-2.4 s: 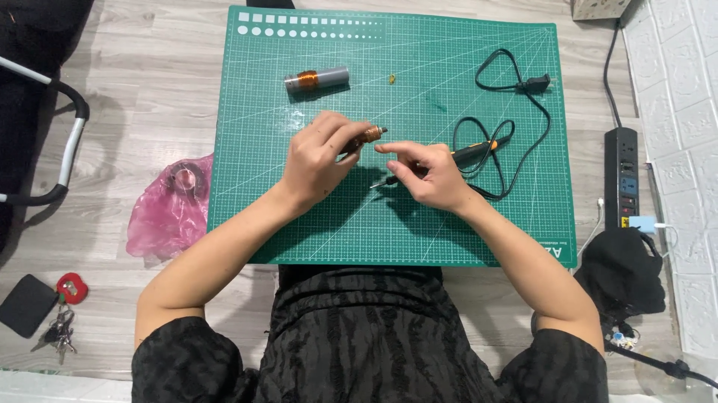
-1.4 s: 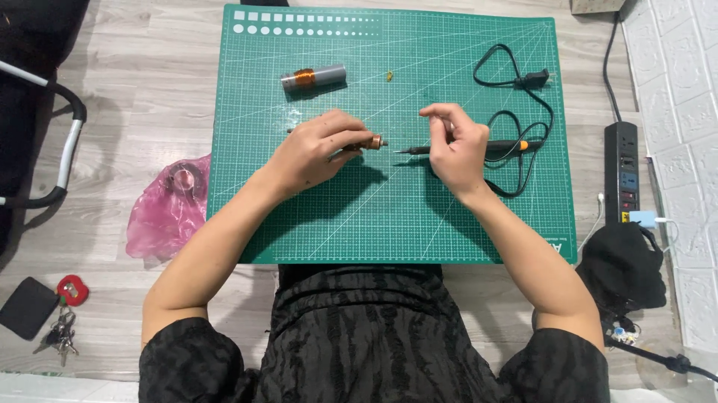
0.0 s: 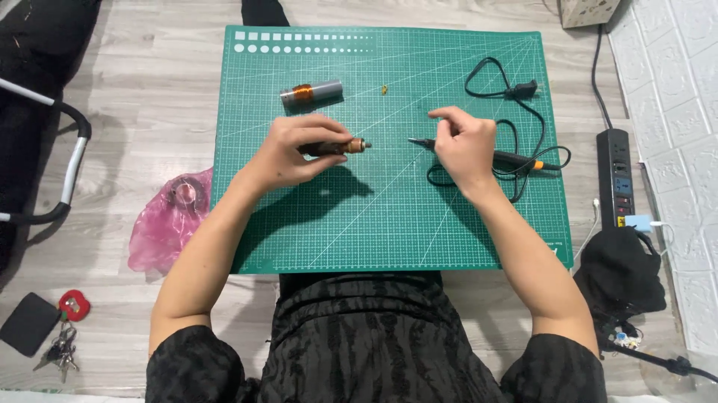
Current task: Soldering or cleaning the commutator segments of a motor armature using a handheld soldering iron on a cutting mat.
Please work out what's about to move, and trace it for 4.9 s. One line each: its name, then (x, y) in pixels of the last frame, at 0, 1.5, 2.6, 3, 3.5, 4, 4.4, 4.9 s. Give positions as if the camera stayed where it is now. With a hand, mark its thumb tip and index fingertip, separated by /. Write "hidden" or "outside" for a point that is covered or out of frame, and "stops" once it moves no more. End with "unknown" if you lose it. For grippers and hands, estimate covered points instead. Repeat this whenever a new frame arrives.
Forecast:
motor armature with copper windings: (323, 148) (323, 128) (354, 190) (325, 137) (352, 195) (350, 188) (337, 150) (349, 188)
left hand: (346, 157)/(349, 145) (348, 130)/(344, 112) (377, 210)/(381, 188) (347, 141)/(342, 125) (371, 211)/(378, 168) (375, 202)/(377, 184) (357, 153)/(353, 138) (374, 207)/(381, 171)
right hand: (453, 120)/(430, 119) (404, 150)/(381, 154) (397, 146)/(394, 145) (385, 155)/(384, 161) (380, 167)/(388, 168) (382, 175)/(393, 173) (389, 159)/(381, 161) (384, 163)/(393, 165)

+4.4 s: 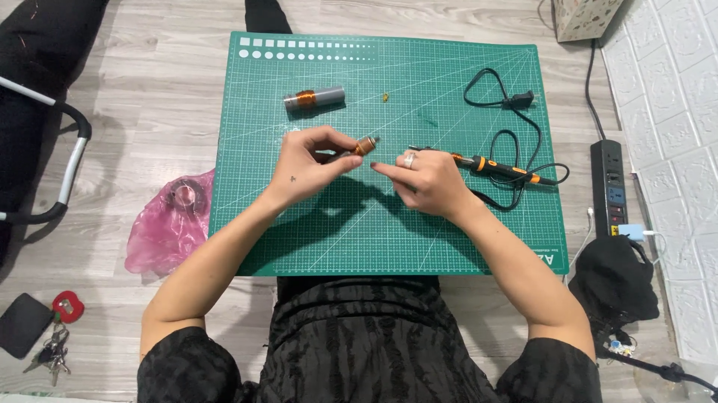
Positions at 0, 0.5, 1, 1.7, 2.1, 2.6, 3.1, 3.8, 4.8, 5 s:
motor armature with copper windings: (340, 158) (351, 195) (339, 161) (342, 190) (341, 191) (337, 169) (346, 179) (345, 178) (350, 174) (349, 172)
black and orange corded soldering iron: (480, 163) (476, 169) (478, 171) (452, 172) (447, 174) (446, 176) (449, 175) (443, 174) (431, 179) (431, 181)
left hand: (359, 161)/(355, 146) (375, 214)/(382, 179) (361, 165)/(359, 150) (368, 211)/(377, 180) (368, 215)/(370, 193) (364, 171)/(359, 161) (368, 184)/(373, 166) (367, 192)/(368, 161) (376, 179)/(372, 141) (372, 180)/(368, 145)
right hand: (390, 167)/(382, 169) (386, 171)/(394, 173) (390, 172)/(385, 177) (380, 175)/(393, 173) (375, 182)/(389, 180) (379, 171)/(375, 173) (388, 177)/(372, 167) (379, 179)/(373, 165) (376, 171)/(370, 151) (377, 172)/(369, 154)

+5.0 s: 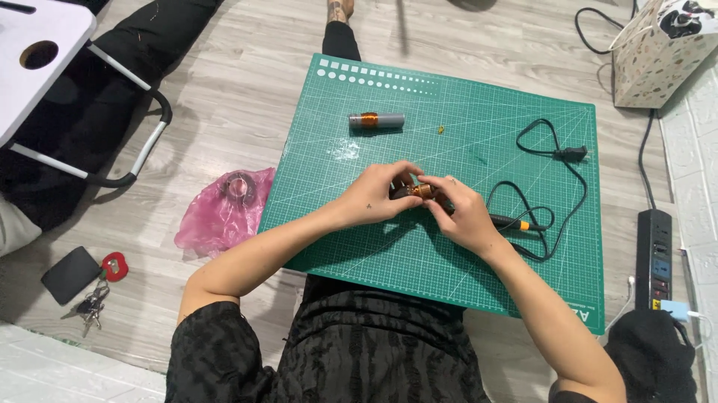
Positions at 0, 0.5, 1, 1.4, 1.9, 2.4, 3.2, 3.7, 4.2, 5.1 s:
motor armature with copper windings: (398, 194) (393, 195) (393, 198) (393, 199) (394, 201) (397, 211) (393, 202) (399, 198) (397, 183) (406, 209)
black and orange corded soldering iron: (477, 214) (473, 213) (475, 214) (474, 213) (475, 214) (477, 213) (454, 212) (456, 214) (459, 210) (462, 192)
left hand: (419, 204)/(420, 172) (413, 205)/(415, 191) (411, 211)/(413, 196) (410, 211)/(413, 197) (410, 211)/(414, 197) (417, 225)/(424, 212) (405, 222)/(415, 203) (413, 209)/(419, 195) (409, 184)/(419, 173) (410, 221)/(424, 210)
right hand: (425, 198)/(421, 180) (426, 201)/(424, 185) (425, 204)/(427, 194) (425, 206)/(428, 196) (430, 206)/(427, 195) (432, 199)/(431, 189) (426, 193)/(422, 183) (415, 219)/(409, 211) (425, 207)/(414, 204) (438, 183)/(438, 175)

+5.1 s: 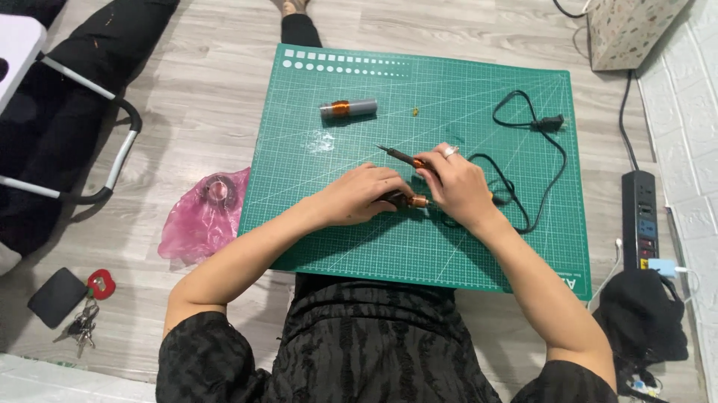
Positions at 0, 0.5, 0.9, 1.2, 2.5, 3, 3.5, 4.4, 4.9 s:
motor armature with copper windings: (388, 197) (376, 185) (380, 162) (381, 165) (385, 173) (388, 189) stops
black and orange corded soldering iron: (444, 175) (438, 187) (436, 191) (449, 181) (453, 177) (450, 175) (449, 178) (441, 180) (449, 187)
left hand: (394, 209)/(406, 197) (399, 196)/(408, 167) (392, 173)/(401, 153) (386, 166)/(403, 152) (390, 170)/(408, 154) (400, 195)/(403, 188) (413, 195)/(413, 176) (413, 194)/(412, 182) (417, 192)/(415, 183)
right hand: (419, 168)/(418, 159) (417, 187)/(414, 175) (414, 198)/(411, 192) (418, 189)/(418, 184) (433, 171)/(429, 160) (432, 168)/(428, 157) (429, 175)/(432, 161) (424, 174)/(424, 169) (428, 189)/(427, 178)

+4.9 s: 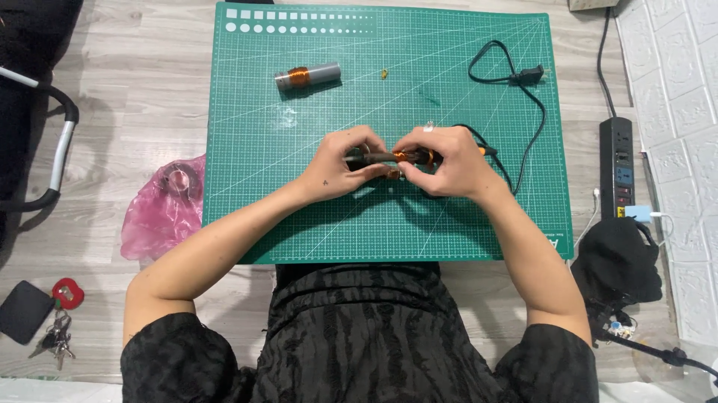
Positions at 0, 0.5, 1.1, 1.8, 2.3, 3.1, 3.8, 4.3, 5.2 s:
motor armature with copper windings: (359, 167) (362, 162) (361, 168) (357, 169) (352, 164) (311, 112) (305, 106) (305, 113) (304, 123)
black and orange corded soldering iron: (423, 157) (492, 121) (494, 121) (498, 122) (485, 110) (464, 126) (459, 129) (444, 136) (426, 152)
left hand: (389, 165)/(386, 155) (388, 165)/(389, 155) (381, 152)/(384, 152) (369, 135)/(375, 137) (368, 135)/(366, 133) (351, 110)/(342, 104) (335, 113)/(334, 114) (370, 131)/(373, 128) (383, 159)/(386, 155)
right hand: (400, 160)/(398, 149) (438, 128)/(453, 126) (443, 130)/(460, 126) (445, 136)/(461, 130) (459, 108)/(464, 106) (438, 113)/(443, 113) (427, 120)/(436, 117) (410, 133)/(416, 131) (390, 159)/(397, 154)

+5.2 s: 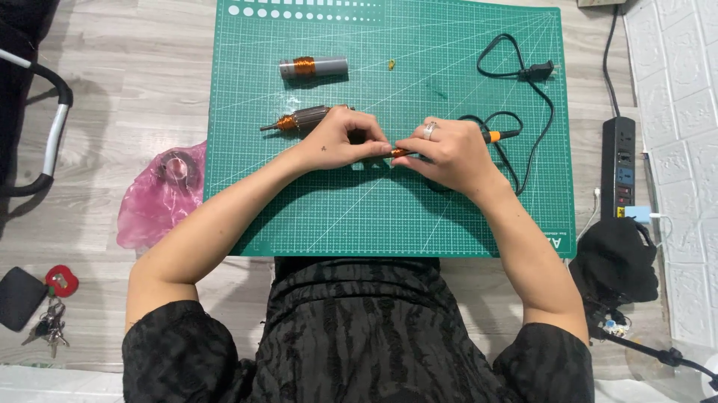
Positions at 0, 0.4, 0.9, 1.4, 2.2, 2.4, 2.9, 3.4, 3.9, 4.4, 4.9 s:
black and orange corded soldering iron: (433, 147) (462, 140) (452, 139) (473, 120) (498, 124) (517, 91) (471, 112) (441, 139) (455, 133) (452, 139) (480, 124)
left hand: (388, 152)/(391, 148) (389, 136)/(387, 132) (380, 122)/(380, 119) (372, 111)/(372, 115) (342, 83)/(347, 90) (346, 88)/(350, 91) (379, 127)/(386, 102) (385, 146)/(403, 124) (379, 124)/(381, 127) (367, 102)/(369, 110) (373, 104)/(374, 112)
right hand: (396, 153)/(403, 147) (421, 136)/(431, 131) (423, 135)/(427, 131) (446, 112)/(448, 107) (463, 133)/(460, 125) (488, 87)/(488, 80) (439, 103)/(441, 97) (407, 140)/(405, 133) (411, 135)/(413, 133) (425, 135)/(423, 128) (453, 124)/(454, 113)

